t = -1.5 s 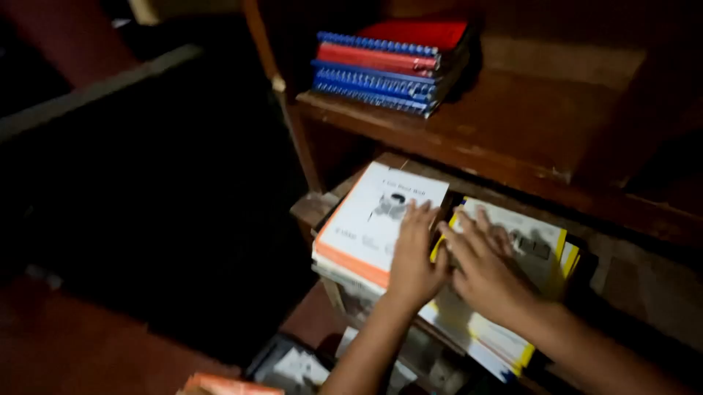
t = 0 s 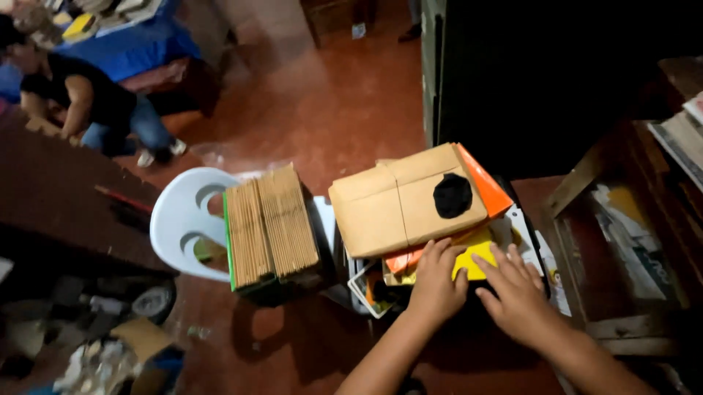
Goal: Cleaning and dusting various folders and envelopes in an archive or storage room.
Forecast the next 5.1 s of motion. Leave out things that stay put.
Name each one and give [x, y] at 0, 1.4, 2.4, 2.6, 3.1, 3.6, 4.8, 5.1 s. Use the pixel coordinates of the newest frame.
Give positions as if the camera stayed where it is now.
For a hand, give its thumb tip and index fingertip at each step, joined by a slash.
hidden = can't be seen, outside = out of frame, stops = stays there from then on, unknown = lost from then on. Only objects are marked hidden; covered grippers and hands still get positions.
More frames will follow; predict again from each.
brown envelope bundle tied with string: [404, 202] [404, 202] [404, 202] [402, 194] [401, 210] [401, 212] [401, 231] [403, 230]
black dusting cloth: [453, 195] [453, 195] [453, 195] [453, 195] [453, 195] [441, 193] [445, 216] [451, 219]
left hand: [463, 271]/[462, 247] [465, 288]/[459, 263] [368, 261]/[366, 241] [372, 239]/[367, 225] [367, 224]/[360, 214] [350, 229]/[338, 223] [327, 219]/[327, 231] [329, 219]/[326, 230]
right hand: [480, 295]/[477, 258] [477, 310]/[475, 274] [413, 280]/[408, 258] [434, 256]/[431, 236] [458, 198]/[460, 190] [448, 191]/[463, 176] [446, 215]/[457, 209] [454, 219]/[460, 218]

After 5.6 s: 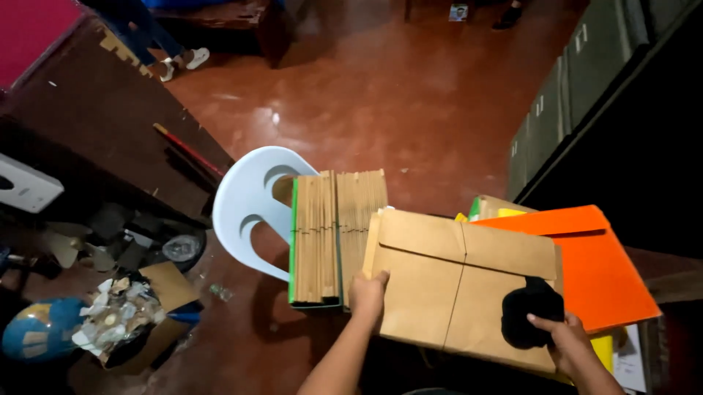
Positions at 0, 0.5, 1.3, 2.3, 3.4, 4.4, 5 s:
brown envelope bundle tied with string: [461, 287] [361, 266] [330, 257] [331, 250] stops
black dusting cloth: [532, 314] [429, 279] [377, 269] [379, 280] [565, 331] [564, 333] [582, 347]
glossy orange envelope folder: [582, 263] [582, 263] [582, 263] [582, 263] [582, 263] [502, 262] [500, 272]
left hand: [383, 273]/[375, 278] [283, 265]/[275, 268] [294, 265]/[280, 253] [369, 278]/[367, 255] [456, 291]/[443, 288] [444, 245]/[439, 245] [449, 249]/[447, 259]
right hand: [536, 318]/[539, 313] [433, 284]/[442, 275] [378, 300]/[386, 278] [396, 291]/[385, 276] [592, 348]/[584, 327] [592, 346]/[580, 326] [623, 300]/[617, 298]

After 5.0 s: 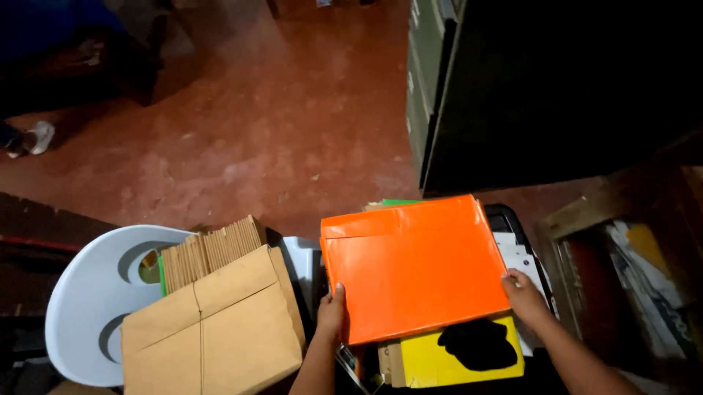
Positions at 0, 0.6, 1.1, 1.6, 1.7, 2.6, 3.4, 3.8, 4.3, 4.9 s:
black dusting cloth: [478, 343] [478, 343] [478, 343] [478, 343] [478, 343] [478, 343] [478, 343] [478, 343] [474, 336] [468, 329]
glossy orange envelope folder: [415, 269] [419, 274] [420, 264] [367, 286] [343, 298] [191, 370] [194, 361] [184, 366] [204, 348] [204, 348]
left hand: [338, 287]/[343, 294] [339, 277]/[334, 294] [338, 281]/[332, 286] [267, 312]/[276, 306] [242, 325]/[252, 319] outside [246, 328]/[213, 306] [297, 310]/[276, 285] [358, 308]/[344, 282] [388, 328]/[384, 315]
right hand: [506, 280]/[504, 276] [508, 254]/[492, 274] [522, 248]/[506, 258] [487, 253]/[484, 268] [464, 260]/[468, 278] [298, 336]/[306, 339] [367, 342]/[370, 323] [421, 324]/[422, 310] [477, 320]/[475, 309] [465, 336]/[469, 299]

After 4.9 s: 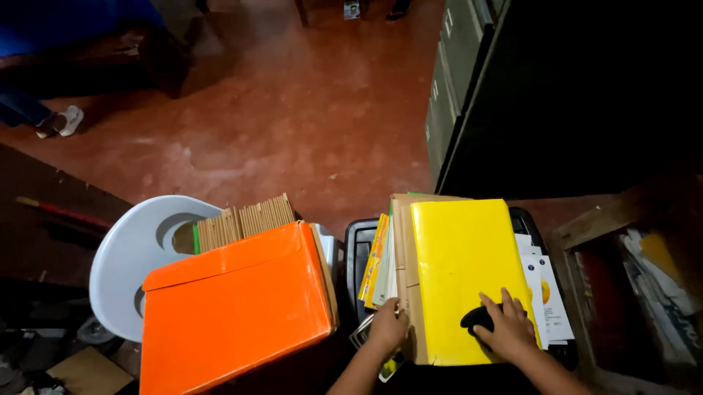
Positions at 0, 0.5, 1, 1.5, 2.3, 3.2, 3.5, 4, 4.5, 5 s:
black dusting cloth: [480, 325] [506, 327] [509, 332] [450, 346] [483, 334] stops
glossy yellow envelope folder: [471, 280] [470, 277] [474, 279] [436, 278] [424, 282] [420, 282] [422, 287] [434, 277] [427, 269] [338, 273]
left hand: [403, 315]/[399, 303] [414, 326]/[403, 310] [434, 327]/[429, 327] [365, 309]/[359, 305] [357, 311]/[358, 315] [362, 336]/[376, 338] [366, 330]/[372, 331] [372, 310]/[368, 305] [348, 297]/[345, 292] [233, 310]/[240, 309]
right hand: [477, 330]/[483, 295] [512, 326]/[527, 303] [521, 327]/[529, 305] [467, 338]/[469, 323] [495, 337]/[483, 314] [485, 262]/[495, 250] [484, 240]/[495, 241] [512, 242]/[514, 257] [523, 249]/[518, 264] [442, 254]/[439, 263]

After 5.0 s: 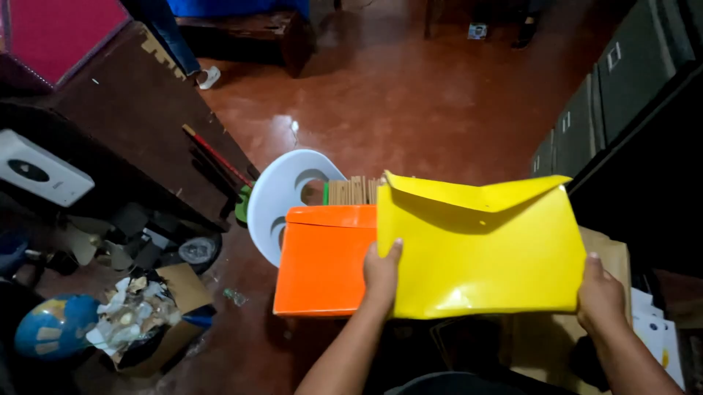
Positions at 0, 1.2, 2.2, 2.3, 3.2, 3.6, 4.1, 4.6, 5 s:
black dusting cloth: [588, 362] [588, 362] [590, 347] [588, 347] [611, 343] [621, 354] [619, 359] [622, 370] [619, 346]
glossy yellow envelope folder: [480, 247] [365, 259] [345, 255] stops
brown envelope bundle tied with string: [555, 340] [555, 340] [555, 340] [555, 340] [614, 271] [616, 269] [628, 267] [636, 276] [657, 259]
left hand: [396, 245]/[395, 248] [340, 241]/[320, 221] [509, 277]/[505, 252] [510, 285]/[500, 260] [523, 336]/[507, 308] [534, 334]/[495, 307] [543, 313]/[517, 309] [559, 313]/[518, 297] [553, 295]/[514, 272]
right hand: [597, 257]/[581, 268] [465, 271]/[476, 263] [600, 349]/[607, 342] [603, 354]/[610, 346] [601, 347]/[616, 336] [617, 337]/[644, 342] [614, 339]/[617, 345] [623, 360]/[613, 362] [620, 337]/[610, 331]

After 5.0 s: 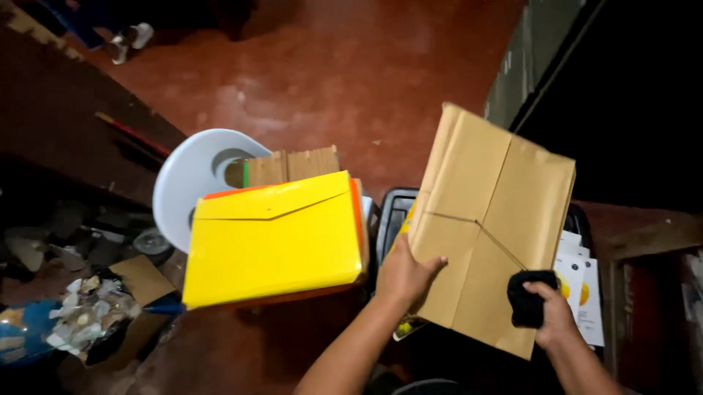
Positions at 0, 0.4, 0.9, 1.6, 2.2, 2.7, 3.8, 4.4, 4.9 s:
black dusting cloth: [531, 297] [414, 292] [241, 334] [310, 270] [327, 231] [331, 234] [336, 250] [245, 254] [194, 223]
brown envelope bundle tied with string: [484, 228] [386, 217] [270, 250] [255, 231] [267, 232] [264, 228] [259, 230] [249, 232] [241, 224]
left hand: [440, 262]/[409, 242] [313, 250]/[294, 221] [194, 223]/[198, 206] [262, 295]/[249, 261] [261, 314]/[243, 274] [222, 289]/[185, 278] [183, 250]/[160, 233] [227, 258]/[223, 233] [234, 273]/[225, 244]
right hand: [532, 288]/[525, 284] [434, 274]/[437, 267] [285, 310]/[288, 308] [356, 255]/[355, 252] [359, 215]/[366, 216] [360, 214]/[365, 208] [374, 244]/[397, 229] [313, 235]/[322, 228] [272, 201]/[281, 201]

